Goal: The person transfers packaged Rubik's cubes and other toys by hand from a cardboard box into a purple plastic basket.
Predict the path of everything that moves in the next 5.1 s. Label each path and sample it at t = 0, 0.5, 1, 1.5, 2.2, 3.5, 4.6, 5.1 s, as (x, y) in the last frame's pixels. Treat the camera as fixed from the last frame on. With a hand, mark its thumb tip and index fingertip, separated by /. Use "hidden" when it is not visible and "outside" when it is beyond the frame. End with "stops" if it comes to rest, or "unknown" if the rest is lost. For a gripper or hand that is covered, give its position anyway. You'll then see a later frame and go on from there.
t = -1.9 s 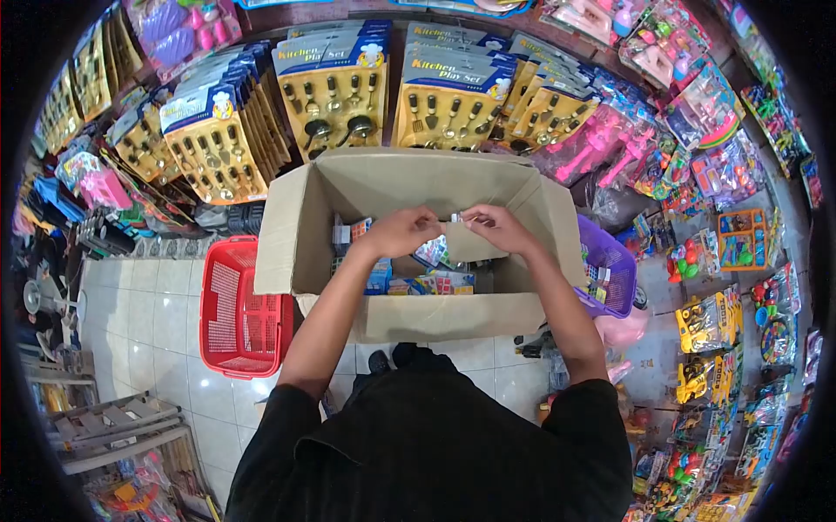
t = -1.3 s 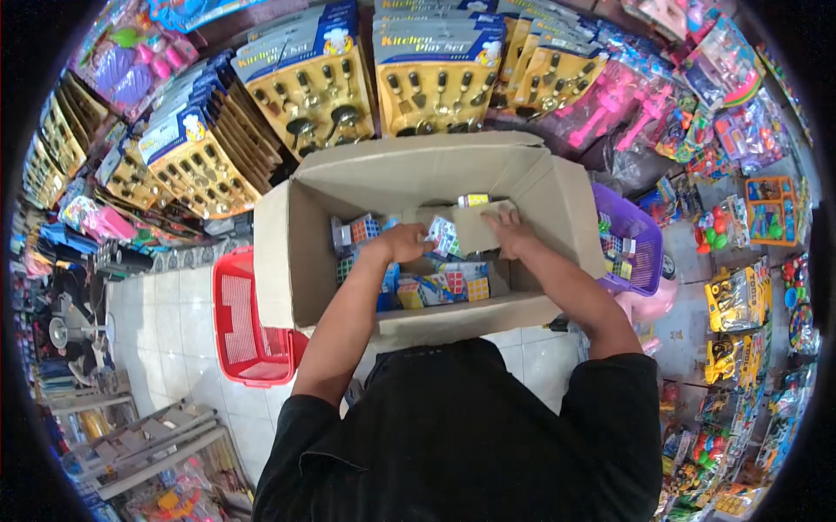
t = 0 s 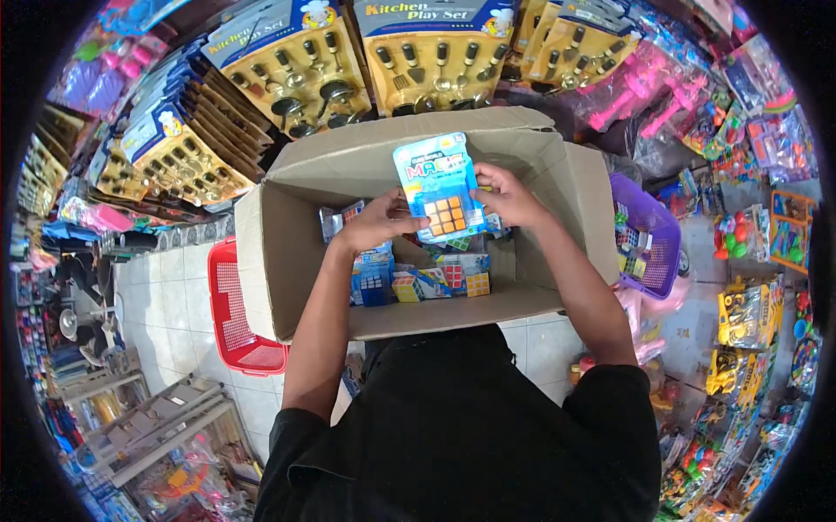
blue carded cube pack with orange face: (440, 191) (413, 203) (413, 203) (420, 207) (434, 206) (416, 216) (462, 415) (567, 415)
blue carded cube pack with yellow and white faces: hidden (471, 190) (474, 194) (468, 210) hidden hidden hidden hidden
white carded cube pack with green face: (457, 241) (457, 241) (457, 241) (457, 241) (457, 241) (482, 228) (541, 386) (602, 412)
left hand: (428, 222)/(421, 197) (407, 221)/(403, 198) (406, 223)/(394, 193) (405, 227)/(408, 210) (412, 221)/(421, 202) (381, 221)/(406, 201) (428, 455)/(431, 381) (539, 441)/(546, 385)
right hand: (471, 193)/(463, 179) (479, 236)/(474, 202) (497, 228)/(480, 203) (481, 201)/(472, 193) (461, 186)/(450, 181) (498, 231)/(503, 216) (563, 406)/(534, 371) (614, 423)/(598, 403)

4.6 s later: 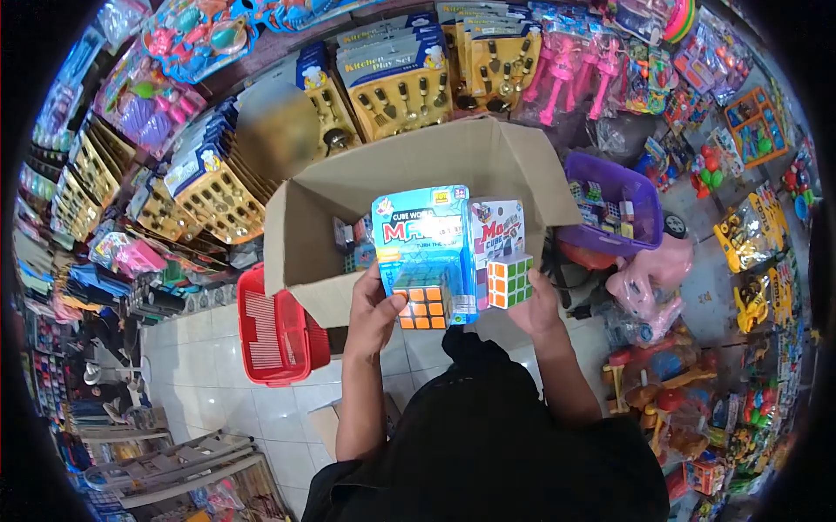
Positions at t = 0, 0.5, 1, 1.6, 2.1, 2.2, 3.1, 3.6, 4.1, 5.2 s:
blue carded cube pack with orange face: (425, 258) (547, 292) (662, 275) (670, 249) (644, 181) (636, 174) (593, 165) (626, 193) (616, 199) (615, 219)
blue carded cube pack with yellow and white faces: hidden hidden hidden hidden hidden hidden (601, 183) (639, 211) (630, 228) (635, 224)
white carded cube pack with green face: (502, 254) (600, 301) (696, 283) (696, 255) (683, 197) (679, 194) (613, 215) hidden hidden hidden
left hand: (401, 298)/(402, 252) (522, 312)/(518, 273) (654, 270)/(652, 268) (660, 237)/(661, 243) (630, 172)/(636, 180) (622, 165)/(629, 173) (578, 162)/(585, 166) (616, 183)/(620, 190) (610, 190)/(613, 197) (616, 220)/(597, 219)
right hand: (532, 272)/(496, 251) (616, 315)/(588, 296) (700, 297)/(681, 289) (700, 267)/(683, 261) (689, 210)/(676, 209) (684, 206)/(673, 208) (617, 228)/(620, 223) (642, 203)/(640, 199) (641, 230)/(643, 217) (643, 230)/(645, 219)

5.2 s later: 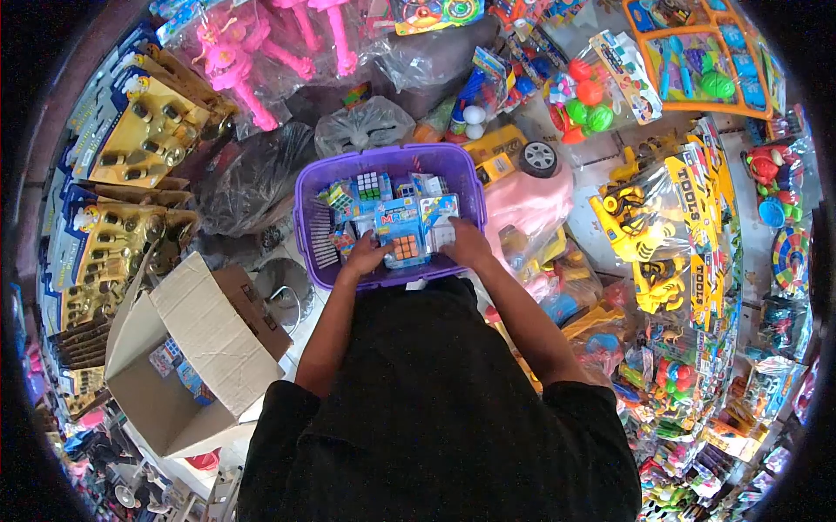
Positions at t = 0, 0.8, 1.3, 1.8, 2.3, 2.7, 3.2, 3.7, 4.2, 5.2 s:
clear cube pack with yellow face: hidden hidden hidden hidden hidden hidden (215, 388) (215, 388) (215, 388) (179, 367)
left hand: (396, 245)/(378, 236) (416, 326)/(408, 322) (390, 383)/(390, 380) (351, 429)/(347, 426) (305, 451)/(312, 449) (249, 458)/(260, 451) (133, 422)/(141, 417) (193, 398)/(196, 388) (187, 390)/(185, 368) (168, 394)/(168, 383)
right hand: (443, 250)/(452, 221) (467, 345)/(460, 342) (458, 380)/(453, 374) (422, 392)/(426, 381) (324, 420)/(330, 398) (246, 476)/(243, 461) (140, 424)/(139, 415) (213, 387)/(212, 372) (203, 382)/(203, 379) (235, 369)/(228, 349)

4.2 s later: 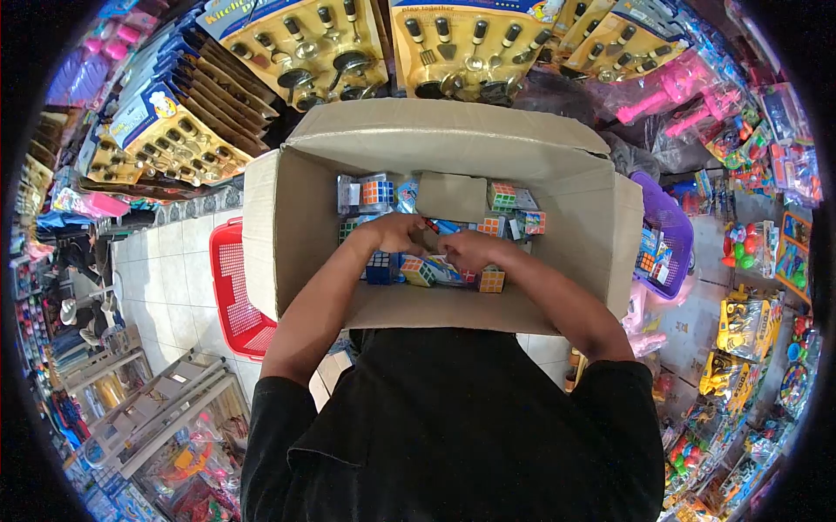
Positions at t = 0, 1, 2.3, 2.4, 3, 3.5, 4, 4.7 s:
clear cube pack with yellow face: (430, 270) (417, 222) (409, 213) (412, 212) (411, 199) (425, 183) (440, 190) (436, 196)
small wrapped cube with orange-yellow face: (491, 281) (491, 281) (472, 256) (476, 250) (463, 206) (436, 222) (432, 210) (429, 213)
clear cube pack with red face: (469, 274) (469, 274) (459, 251) (464, 251) (482, 250) (482, 250) (482, 250) (488, 244)
left hand: (423, 256)/(423, 229) (408, 243)/(392, 230) (403, 232)/(389, 221) (405, 231)/(392, 220) (414, 212)/(418, 199) stops
right hand: (453, 260)/(447, 256) (477, 270)/(470, 244) (468, 260)/(478, 243) (469, 252)/(477, 238) (458, 201)/(453, 195) (438, 216)/(438, 200) (482, 160)/(478, 169) (498, 234)/(495, 222)

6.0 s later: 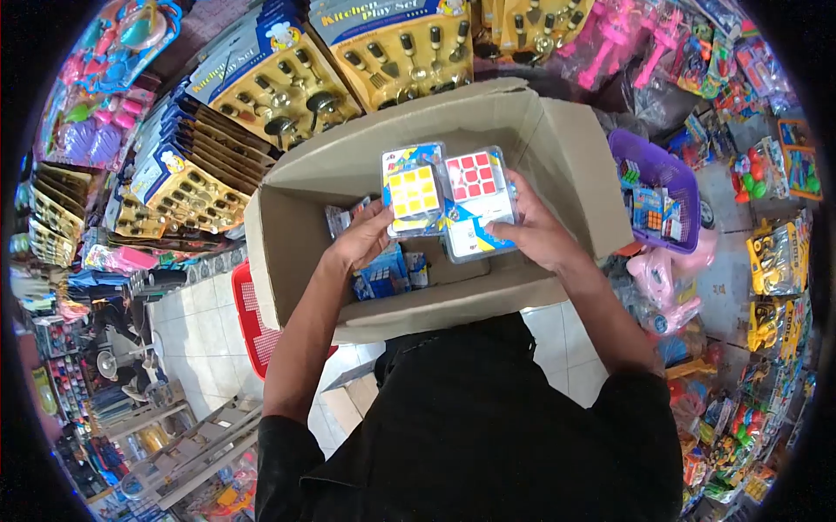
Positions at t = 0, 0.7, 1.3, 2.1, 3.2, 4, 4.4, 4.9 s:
clear cube pack with yellow face: (414, 183) (425, 297) (593, 309) (685, 311) (666, 181) (619, 150) stops
small wrapped cube with orange-yellow face: (414, 193) (450, 293) (595, 319) (678, 332) (663, 202) (620, 170) stops
clear cube pack with red face: (478, 204) (513, 378) (614, 429) (709, 357) (707, 215) (640, 187) (640, 201) (630, 193)
left hand: (395, 204)/(409, 201) (418, 334)/(425, 302) unknown
right hand: (488, 227)/(494, 177) (531, 346)/(533, 289) (616, 416)/(641, 369) (713, 349)/(715, 334) (709, 208)/(704, 195) (644, 192)/(648, 175) (646, 186)/(655, 168) (635, 209)/(631, 188)

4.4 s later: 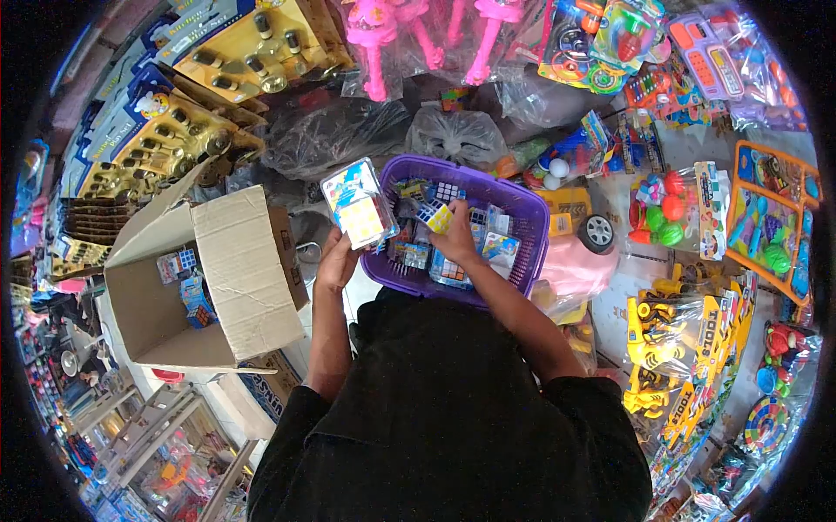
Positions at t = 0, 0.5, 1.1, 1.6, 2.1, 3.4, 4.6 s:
clear cube pack with yellow face: (357, 201) (356, 203) (356, 206) (401, 207) (471, 219) (494, 250) (458, 203)
small wrapped cube with orange-yellow face: (363, 222) (363, 223) (363, 225) (416, 227) (498, 239) (512, 214) (512, 214)
clear cube pack with red face: (413, 253) (410, 239) (401, 248) (403, 242) (405, 235) (405, 235) hidden
right hand: (435, 231)/(451, 207) (423, 255)/(423, 228) (400, 269)/(408, 235) (434, 260)/(444, 212) (490, 257)/(504, 223) (497, 284)/(502, 245) (477, 220)/(476, 192)

